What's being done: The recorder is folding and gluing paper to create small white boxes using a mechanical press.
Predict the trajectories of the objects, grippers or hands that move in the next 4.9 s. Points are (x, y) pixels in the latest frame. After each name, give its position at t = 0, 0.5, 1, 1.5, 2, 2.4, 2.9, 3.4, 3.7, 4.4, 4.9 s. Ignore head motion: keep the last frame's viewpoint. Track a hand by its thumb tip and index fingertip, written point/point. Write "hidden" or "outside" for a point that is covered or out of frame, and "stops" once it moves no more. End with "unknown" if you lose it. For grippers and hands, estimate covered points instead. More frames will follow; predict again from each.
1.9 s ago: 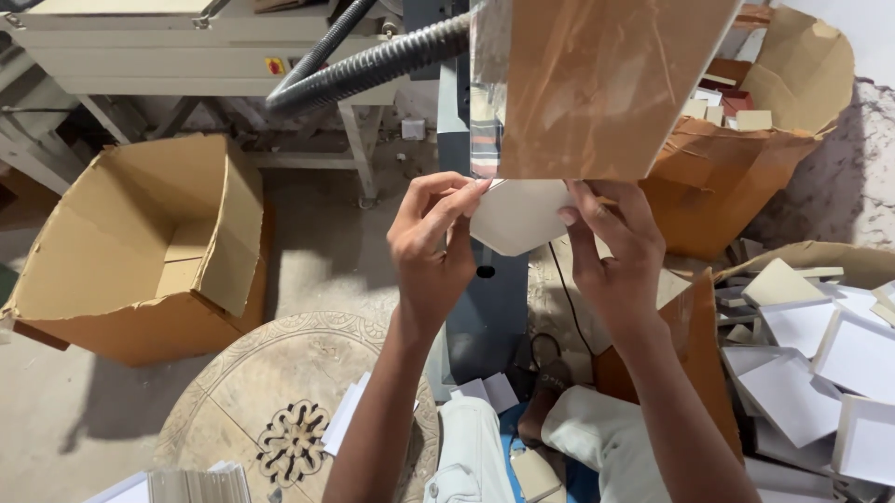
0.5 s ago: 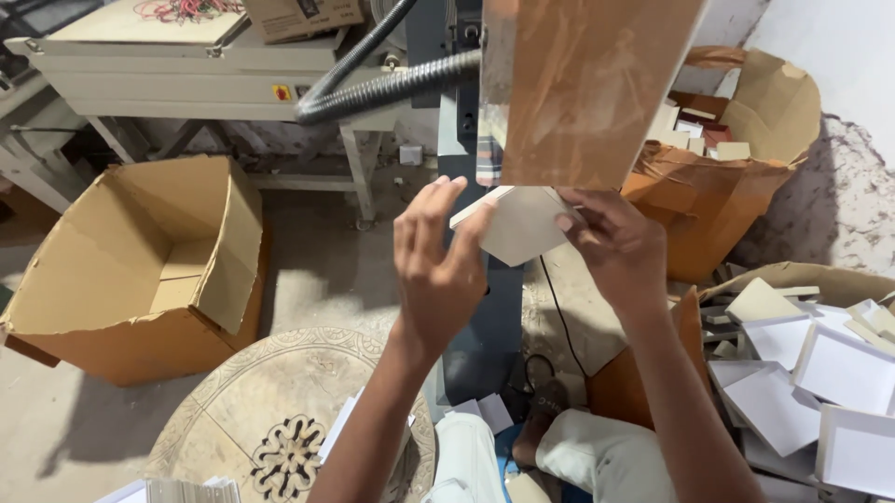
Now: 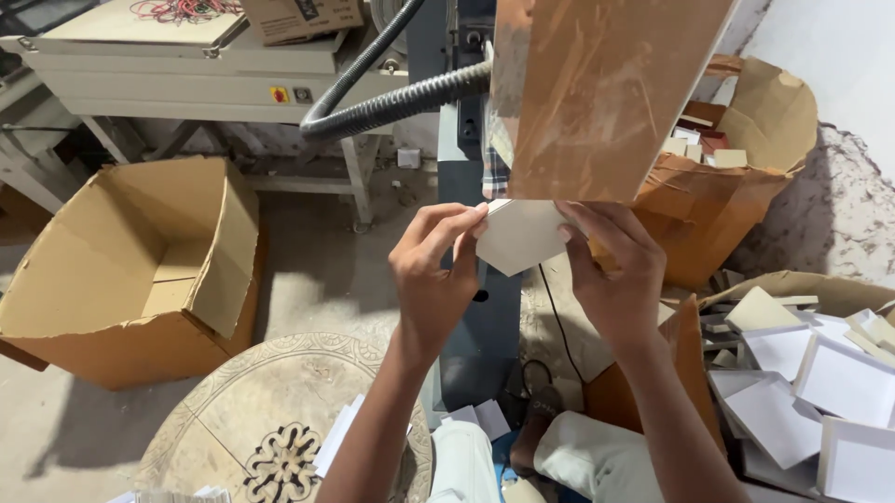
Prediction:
small white paper box: (520, 232) (546, 240) (516, 231) (546, 281) (531, 388) (468, 413) (508, 461) outside hidden hidden hidden
small white paper box: (340, 437) (340, 437) (340, 437) (340, 437) (340, 437) (340, 437) (340, 437) (340, 437) (369, 451) (495, 410) (519, 227)
left hand: (477, 221)/(482, 204) (512, 247)/(527, 234) (471, 220)/(475, 205) (497, 299)/(472, 229) (458, 483)/(424, 299) outside/(364, 337) outside/(423, 390) outside/(573, 461) (417, 459)/(399, 438) (439, 395)/(437, 393) (469, 221)/(482, 195)
right hand: (563, 229)/(565, 202) (564, 250)/(571, 219) (559, 229)/(562, 206) (582, 306)/(596, 276) (594, 483)/(635, 304) outside/(566, 332) outside/(600, 394) outside outside (541, 421)/(544, 370) (551, 230)/(561, 190)

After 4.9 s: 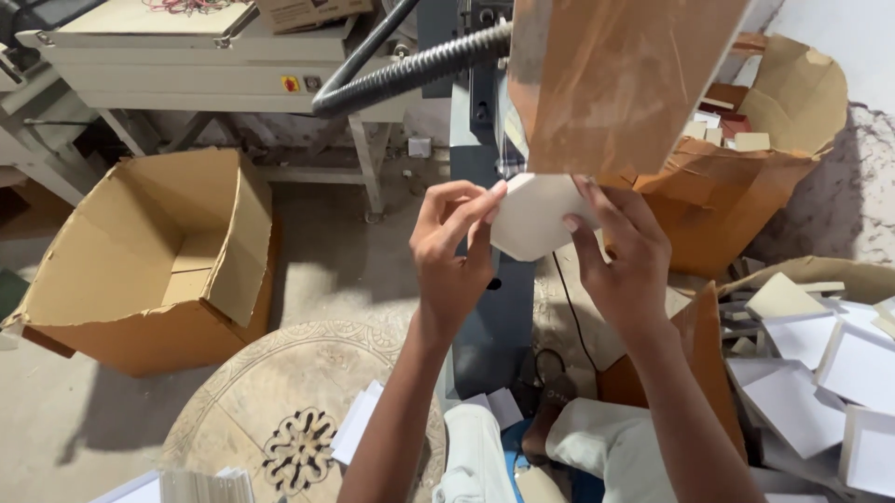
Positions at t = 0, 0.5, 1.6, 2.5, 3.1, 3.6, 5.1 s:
small white paper box: (538, 214) (547, 217) (542, 231) (576, 306) (552, 332) (556, 301) (538, 218)
left hand: (486, 209)/(500, 182) (511, 218)/(523, 200) (491, 228)/(512, 215) (522, 321)/(548, 321) (540, 356)/(554, 341) (510, 323)/(539, 303) (489, 199)/(496, 186)
right hand: (568, 218)/(579, 177) (575, 233)/(587, 196) (579, 237)/(581, 201) (628, 326)/(625, 307) (637, 342)/(642, 329) (617, 314)/(610, 275) (578, 219)/(586, 199)

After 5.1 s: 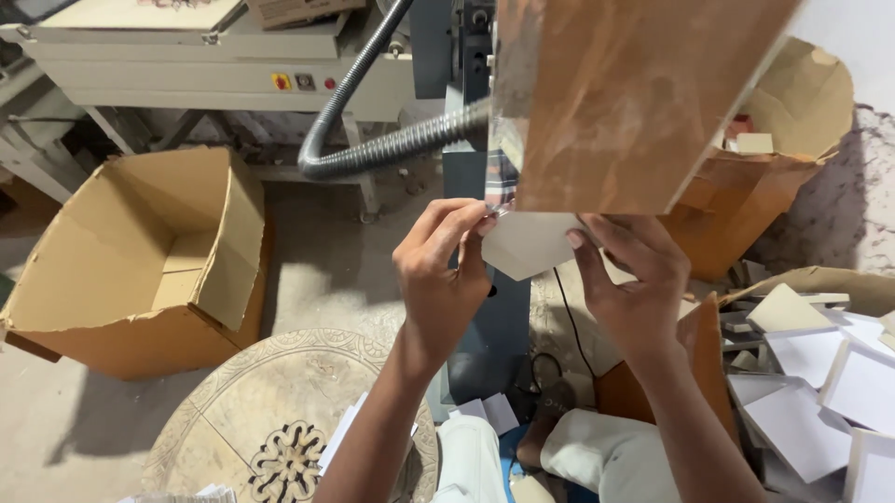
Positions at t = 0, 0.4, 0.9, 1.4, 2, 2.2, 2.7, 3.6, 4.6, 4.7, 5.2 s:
small white paper box: (531, 240) (559, 238) (533, 244) (533, 242) (540, 251) (569, 294) (602, 414) outside hidden hidden hidden
small white paper box: (343, 433) (343, 433) (343, 433) (343, 433) (343, 433) (343, 433) (343, 433) (343, 433) (355, 447) (365, 441) (500, 426)
left hand: (480, 217)/(487, 204) (495, 246)/(519, 225) (473, 235)/(492, 209) (483, 230)/(493, 208) (486, 240)/(490, 226) (500, 290)/(502, 271) (552, 486)/(506, 306) outside/(514, 433) (402, 469)/(381, 452) (393, 471)/(384, 468) (444, 448)/(444, 441)
right hand: (574, 236)/(584, 216) (578, 246)/(591, 206) (580, 238)/(585, 215) (571, 239)/(588, 204) (591, 265)/(603, 237) (633, 314)/(651, 302) (660, 492)/(708, 489) outside/(687, 453) outside outside (550, 462)/(551, 417)

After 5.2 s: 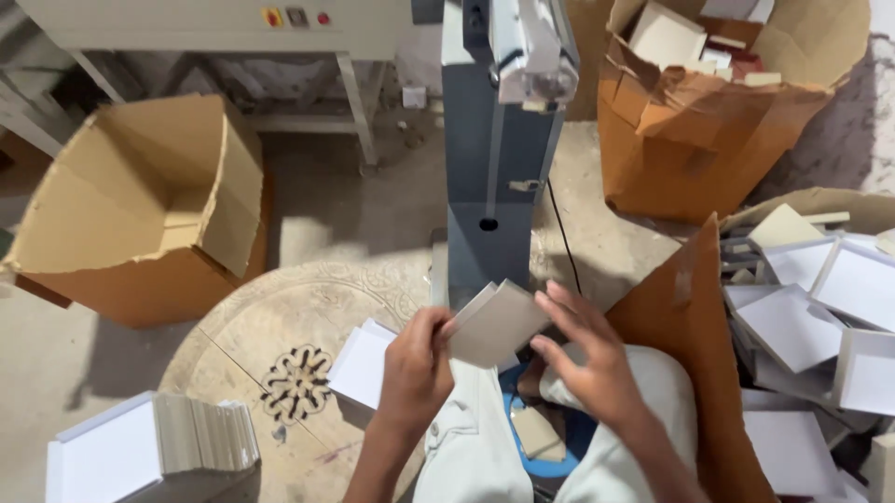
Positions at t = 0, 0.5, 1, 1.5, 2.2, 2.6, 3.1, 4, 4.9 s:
small white paper box: (496, 326) (540, 85) (547, 95) (544, 89) (569, 73) (540, 104) (543, 104) (556, 254) (641, 405)
left hand: (443, 329)/(443, 323) (481, 82)/(496, 47) (485, 87)/(503, 51) (477, 87)/(497, 50) (510, 87)/(534, 49) (487, 81)/(500, 49) (488, 88)/(503, 48) (530, 317)/(478, 190) (563, 501)/(536, 357)
right hand: (541, 343)/(543, 301) (589, 103)/(600, 54) (593, 104)/(597, 61) (597, 95)/(603, 53) (583, 99)/(603, 39) (579, 98)/(584, 58) (588, 88)/(619, 33) (578, 311)/(574, 311) outside/(709, 365)

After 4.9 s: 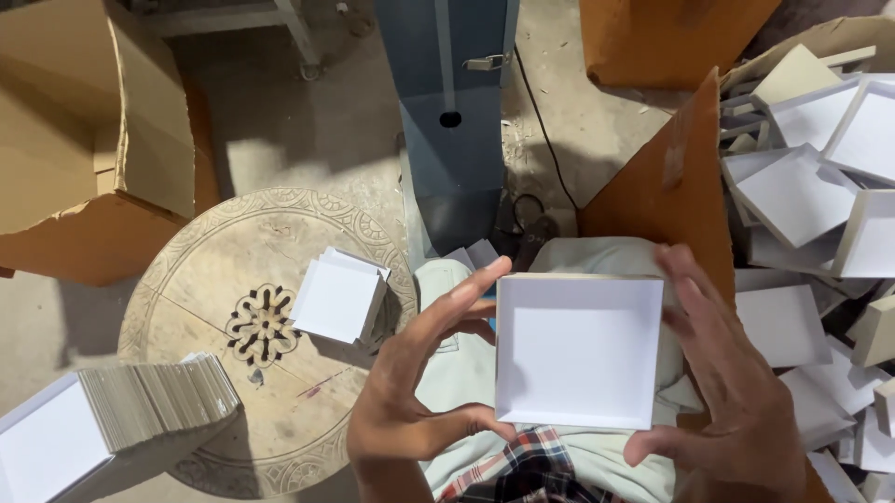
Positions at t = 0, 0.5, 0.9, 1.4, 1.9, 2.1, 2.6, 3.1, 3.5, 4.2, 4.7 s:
small white paper box: (578, 351) (590, 331) hidden hidden hidden hidden hidden hidden hidden hidden hidden
small white paper box: (337, 298) (337, 298) (320, 290) (332, 293) (482, 20) outside outside outside outside outside outside
left hand: (510, 443)/(469, 290) (521, 403)/(480, 270) (353, 302)/(332, 291) (357, 302)/(352, 298) (380, 12)/outside outside outside outside outside outside outside
right hand: (623, 444)/(684, 273) (627, 420)/(707, 294) (726, 330)/(766, 318) (580, 287)/(589, 243) (493, 11)/outside outside outside outside outside outside outside

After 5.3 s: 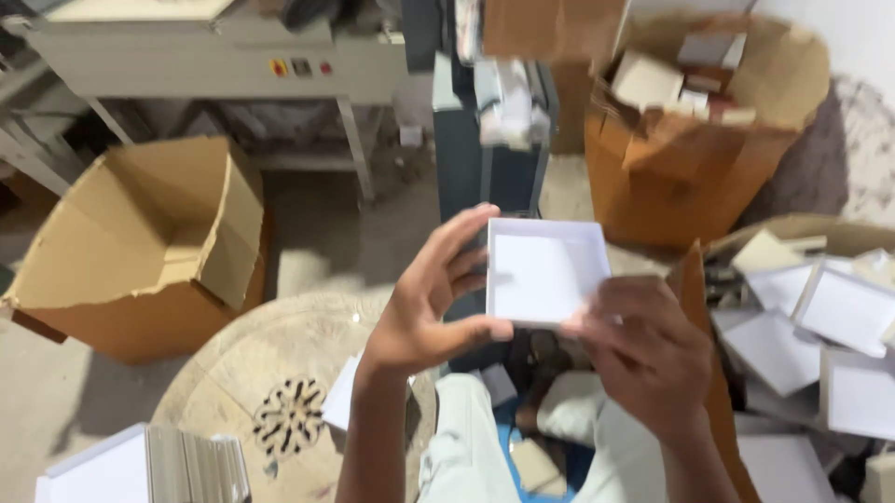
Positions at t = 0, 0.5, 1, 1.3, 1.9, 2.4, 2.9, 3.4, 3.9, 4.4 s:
small white paper box: (547, 272) (563, 415) (604, 425) (634, 424) hidden hidden hidden hidden hidden hidden
small white paper box: (344, 393) (344, 393) (344, 393) (344, 393) (373, 381) (359, 377) (506, 168) (499, 127) (507, 119) (507, 137)
left hand: (502, 325)/(479, 209) outside/(483, 361) outside/(532, 361) (579, 490)/(559, 347) (378, 409)/(370, 409) (379, 402)/(376, 403) (461, 168)/(463, 146) (458, 129)/(469, 92) (457, 130)/(471, 98) (447, 141)/(465, 106)
right hand: (571, 325)/(583, 315) outside/(659, 344) outside/(693, 369) outside/(727, 373) (673, 404)/(727, 382) (603, 363)/(607, 335) (549, 166)/(558, 127) (541, 127)/(547, 96) (549, 118)/(568, 71) (541, 139)/(552, 106)

